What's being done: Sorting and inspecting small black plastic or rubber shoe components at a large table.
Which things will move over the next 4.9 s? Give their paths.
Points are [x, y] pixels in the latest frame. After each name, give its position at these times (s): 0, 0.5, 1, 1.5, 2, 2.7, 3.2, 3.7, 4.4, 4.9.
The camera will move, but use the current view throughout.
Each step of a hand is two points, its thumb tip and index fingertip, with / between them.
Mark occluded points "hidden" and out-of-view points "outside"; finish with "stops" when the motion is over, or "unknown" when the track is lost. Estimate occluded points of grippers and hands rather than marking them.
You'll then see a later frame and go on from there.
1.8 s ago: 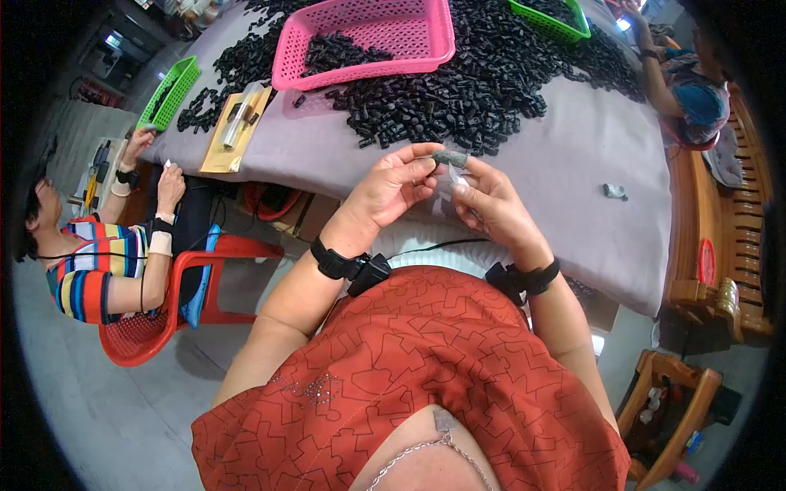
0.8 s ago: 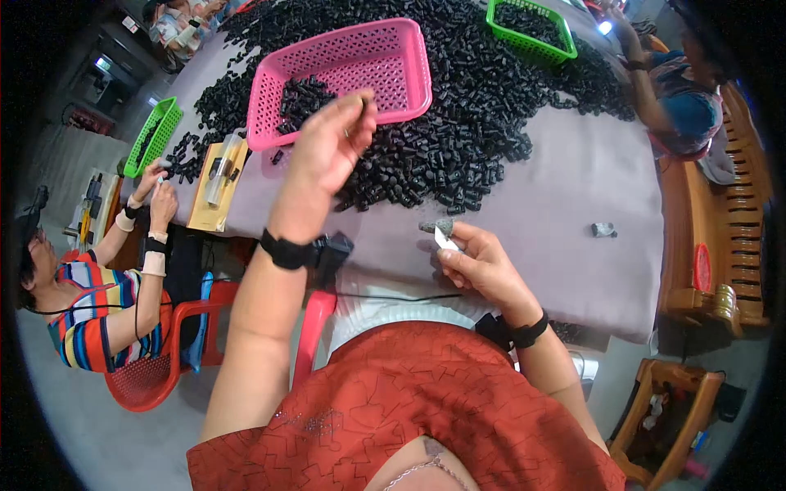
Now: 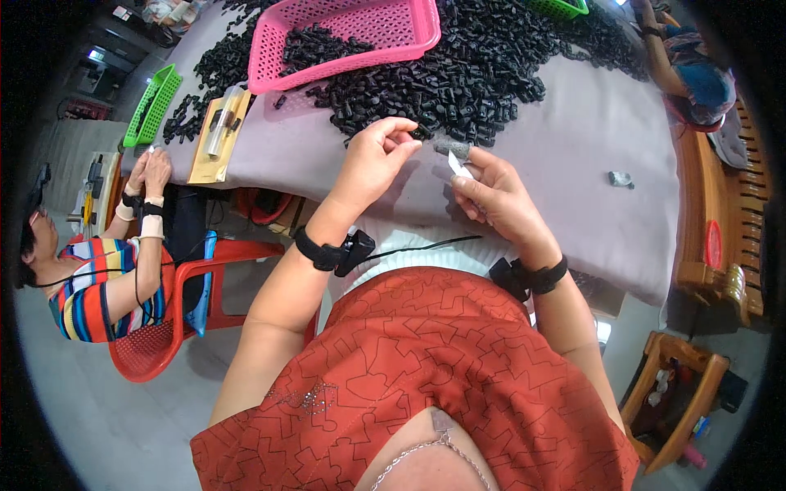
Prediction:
small trimming knife with white wrapped handle: [461, 169] [459, 171] [464, 165] [472, 160] [448, 146] [506, 81] [503, 97] [503, 98] [515, 90] [514, 90]
small black rubber component: [421, 134] [413, 134] [424, 135] [445, 162] [426, 128] [486, 70] [486, 86] [485, 92] [483, 82] [479, 80]
left hand: [417, 142]/[420, 126] [416, 143]/[411, 126] [424, 141]/[425, 126] [446, 166]/[456, 166] [418, 126]/[436, 130] [474, 62]/[483, 70] [478, 74]/[492, 83] [477, 79]/[488, 91] [479, 73]/[490, 82] [472, 73]/[485, 74]
right hand: [454, 177]/[444, 161] [453, 179]/[444, 169] [458, 175]/[449, 163] [467, 165]/[459, 134] [444, 153]/[429, 118] [498, 78]/[486, 59] [500, 98]/[484, 74] [504, 100]/[484, 76] [511, 89]/[495, 71] [510, 90]/[493, 76]

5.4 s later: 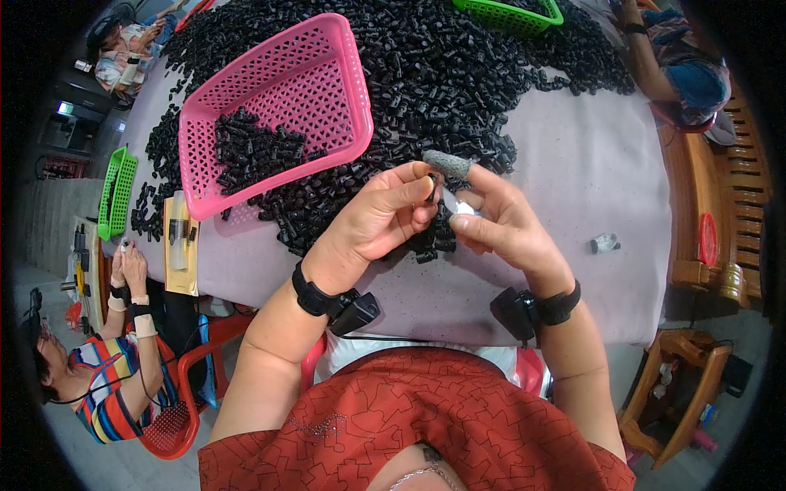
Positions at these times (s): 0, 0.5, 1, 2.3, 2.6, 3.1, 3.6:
small trimming knife with white wrapped handle: [459, 207] [456, 208] [456, 210] [458, 212] [467, 208] [496, 177] [504, 169]
small black rubber component: [434, 189] [435, 190] [435, 191] [436, 197] [448, 203] hidden hidden
left hand: [423, 178]/[438, 173] [424, 177]/[440, 182] [421, 178]/[438, 181] [428, 180]/[444, 181] [440, 189]/[451, 188] [423, 169]/[429, 161] [469, 219]/[477, 202]
right hand: [456, 216]/[438, 167] [449, 219]/[433, 179] [450, 226]/[432, 182] [453, 224]/[431, 184] [464, 219]/[442, 176] [488, 170]/[469, 140] [497, 156]/[483, 142]

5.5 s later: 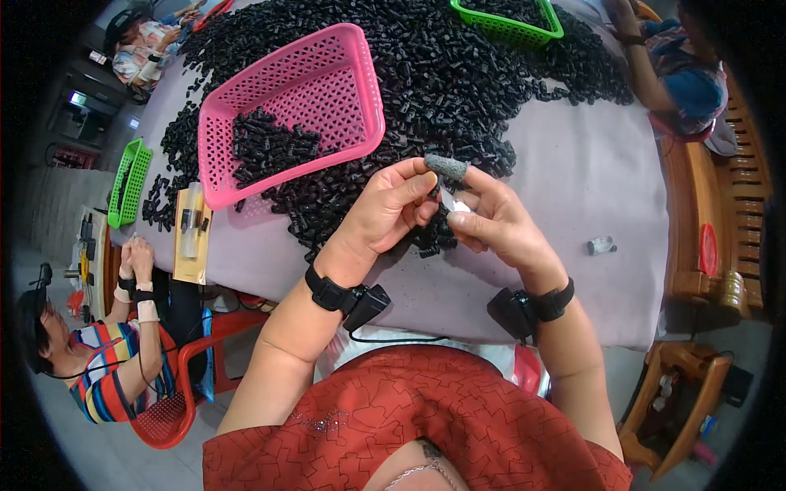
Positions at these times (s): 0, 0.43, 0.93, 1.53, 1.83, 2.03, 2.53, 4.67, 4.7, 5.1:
small trimming knife with white wrapped handle: [456, 206] [454, 208] [479, 182] [552, 186] [551, 186] [546, 185] [519, 157] [456, 205] stops
small black rubber component: [436, 187] [436, 188] [387, 158] [327, 126] stops
small black rubber component: hidden [517, 194] [519, 199] [520, 203] [511, 196] [505, 192] [487, 180] [437, 195] stops
left hand: [431, 174]/[443, 168] [429, 174]/[447, 160] [404, 149]/[411, 136] [500, 208]/[508, 194] [529, 188]/[529, 181] [529, 187]/[531, 181] [482, 192]/[486, 179] [428, 183]/[446, 165] stops
right hand: [454, 213]/[437, 171] [449, 216]/[432, 181] [470, 177]/[456, 163] [559, 144]/[548, 125] [558, 147]/[548, 125] [554, 146]/[543, 125] [514, 158]/[502, 130] [454, 210]/[437, 188] stops

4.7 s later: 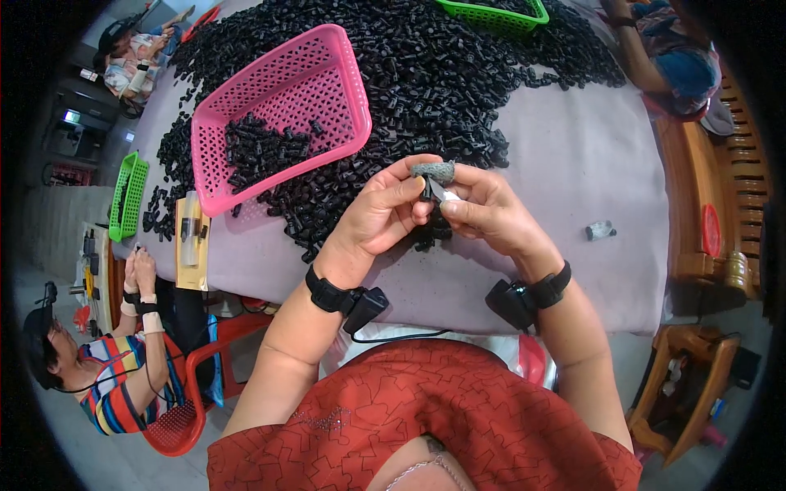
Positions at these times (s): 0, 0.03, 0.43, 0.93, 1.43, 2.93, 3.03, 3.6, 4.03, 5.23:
small trimming knife with white wrapped handle: [447, 198] [447, 198] [446, 202] [446, 201] [446, 202] [478, 178] [475, 176] [447, 189] [445, 192] [452, 182]
left hand: [417, 177]/[436, 159] [416, 176]/[435, 158] [416, 177]/[433, 157] [418, 178]/[436, 156] [420, 177]/[436, 155] [434, 184]/[439, 171] [433, 177]/[437, 163] [421, 160]/[432, 167] [416, 156]/[432, 171] [420, 163]/[431, 158]
right hand: [444, 202]/[427, 181] [444, 204]/[426, 183] [442, 205]/[425, 182] [443, 207]/[423, 180] [444, 207]/[422, 176] [469, 159]/[456, 155] [467, 160]/[453, 155] [444, 194]/[431, 157] [444, 199]/[429, 161] [449, 188]/[434, 159]

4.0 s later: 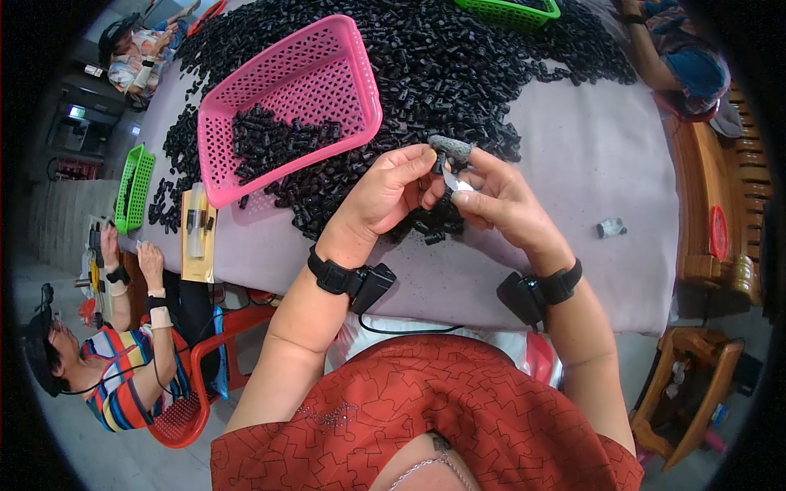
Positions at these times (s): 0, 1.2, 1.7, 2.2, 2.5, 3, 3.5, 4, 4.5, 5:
small trimming knife with white wrapped handle: [458, 185] [464, 176] [461, 179] [455, 186] [452, 189] [455, 187] [457, 190] [460, 182] [472, 175] [471, 173]
pink plastic basket: [290, 112] [290, 112] [290, 112] [290, 112] [290, 112] [290, 112] [290, 112] [290, 112] [266, 117] [264, 130]
small black rubber component: [438, 162] [443, 161] [430, 163] [430, 164] [431, 166] [436, 170] [436, 166] [439, 171] [380, 125] [323, 106]
left hand: [429, 149]/[444, 164] [432, 156]/[443, 151] [422, 148]/[432, 147] [423, 145]/[427, 146] [426, 148]/[426, 140] [430, 154]/[432, 145] [426, 154]/[438, 141] [434, 161]/[446, 145] [376, 125]/[373, 109] [322, 111]/[313, 97]
right hand: [457, 192]/[441, 154] [461, 182]/[447, 152] [458, 187]/[446, 149] [452, 195]/[440, 159] [450, 197]/[437, 159] [451, 194]/[437, 160] [454, 196]/[436, 157] [455, 188]/[439, 163] [466, 172]/[449, 150] [466, 173]/[448, 154]

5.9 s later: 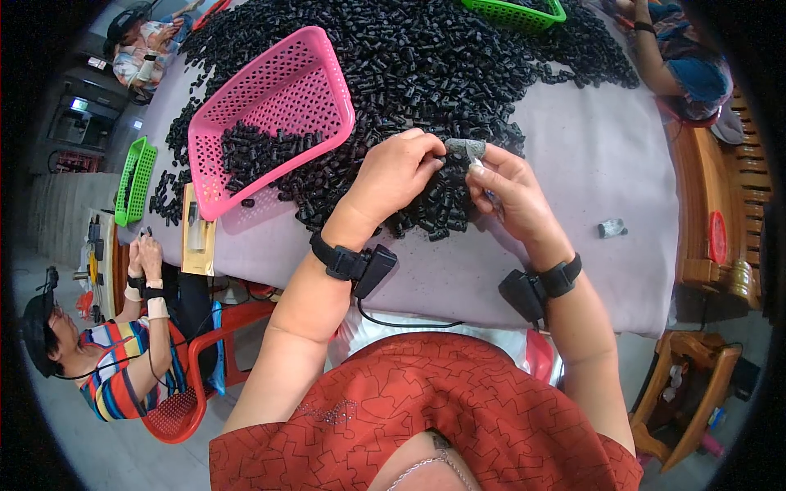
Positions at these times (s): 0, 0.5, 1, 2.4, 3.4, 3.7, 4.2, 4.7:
small trimming knife with white wrapped handle: [476, 166] [476, 167] [478, 167] [464, 176] [468, 186] [460, 247] [464, 331] [431, 332]
small black rubber component: hidden hidden [456, 167] [445, 167] [447, 174] [438, 235] [412, 290] [419, 293]
left hand: [438, 164]/[437, 151] [448, 172]/[446, 157] [449, 171]/[447, 164] [439, 152]/[453, 136] [445, 158]/[459, 137] [434, 218]/[452, 189] [410, 293]/[421, 276] [409, 286]/[426, 273]
right hand: [472, 164]/[459, 156] [472, 163]/[457, 158] [471, 164]/[457, 157] [460, 183]/[444, 154] [465, 196]/[442, 156] [456, 266]/[430, 208] [455, 354]/[438, 287] [427, 349]/[411, 287]

